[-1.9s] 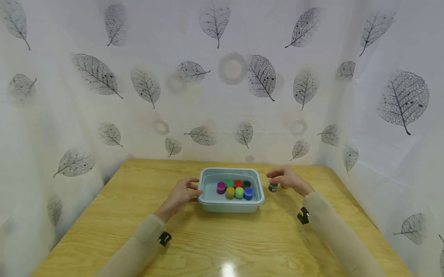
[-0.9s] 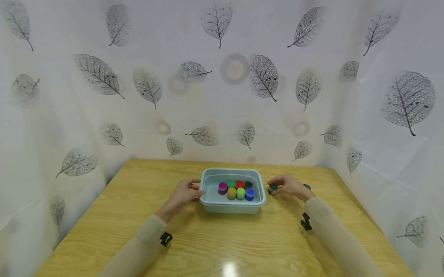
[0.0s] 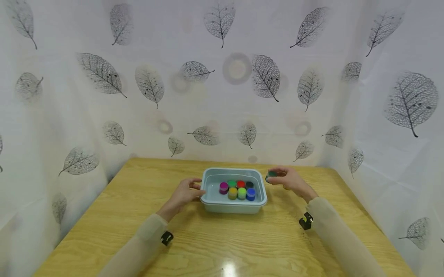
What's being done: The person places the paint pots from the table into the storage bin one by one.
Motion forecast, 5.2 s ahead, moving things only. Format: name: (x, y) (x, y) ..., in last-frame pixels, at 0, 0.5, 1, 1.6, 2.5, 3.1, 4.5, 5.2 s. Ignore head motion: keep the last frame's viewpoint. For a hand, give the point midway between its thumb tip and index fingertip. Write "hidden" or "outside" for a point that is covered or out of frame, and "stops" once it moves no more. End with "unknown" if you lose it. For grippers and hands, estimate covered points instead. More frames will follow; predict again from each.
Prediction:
paint pot with dark green lid: (271, 177) (264, 175) (251, 180) (235, 187) (225, 194) stops
right hand: (268, 177) (260, 174) (248, 180) (231, 187) (221, 194) (220, 194) (245, 178) (276, 178)

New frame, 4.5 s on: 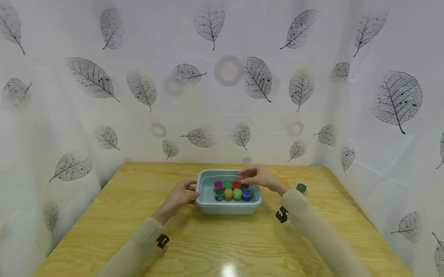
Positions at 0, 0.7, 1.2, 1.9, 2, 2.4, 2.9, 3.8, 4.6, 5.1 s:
orange paint pot: (284, 181) (284, 181) (284, 181) (274, 186) (273, 185) (267, 176) (250, 175) (220, 181) (210, 189) (210, 190)
right hand: (240, 178) (270, 178) (278, 180) (273, 185) (271, 183) (265, 174) (248, 174) (217, 180) (207, 189) (206, 190)

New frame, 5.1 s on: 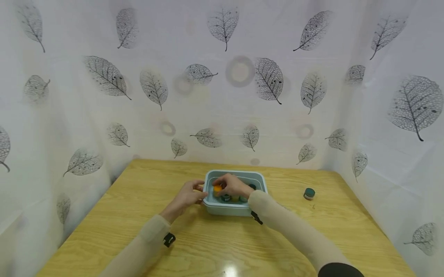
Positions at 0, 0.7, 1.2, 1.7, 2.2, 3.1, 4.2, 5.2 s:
paint pot with dark teal lid: (309, 194) (309, 194) (309, 194) (309, 194) (309, 194) (309, 194) (310, 193) (298, 188)
right hand: (214, 190) (216, 189) (218, 184) (232, 178) (255, 173) (292, 178) (307, 190) (298, 187)

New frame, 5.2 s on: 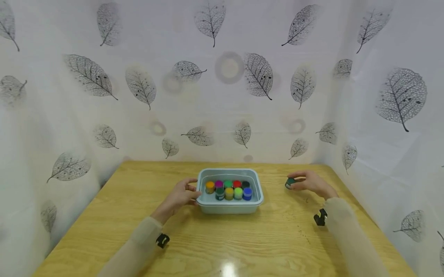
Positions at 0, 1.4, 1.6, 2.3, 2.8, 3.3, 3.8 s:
paint pot with dark teal lid: (290, 183) (256, 181) (249, 183) (227, 191) (215, 194) stops
right hand: (290, 182) (254, 181) (247, 182) (222, 192) (211, 195) stops

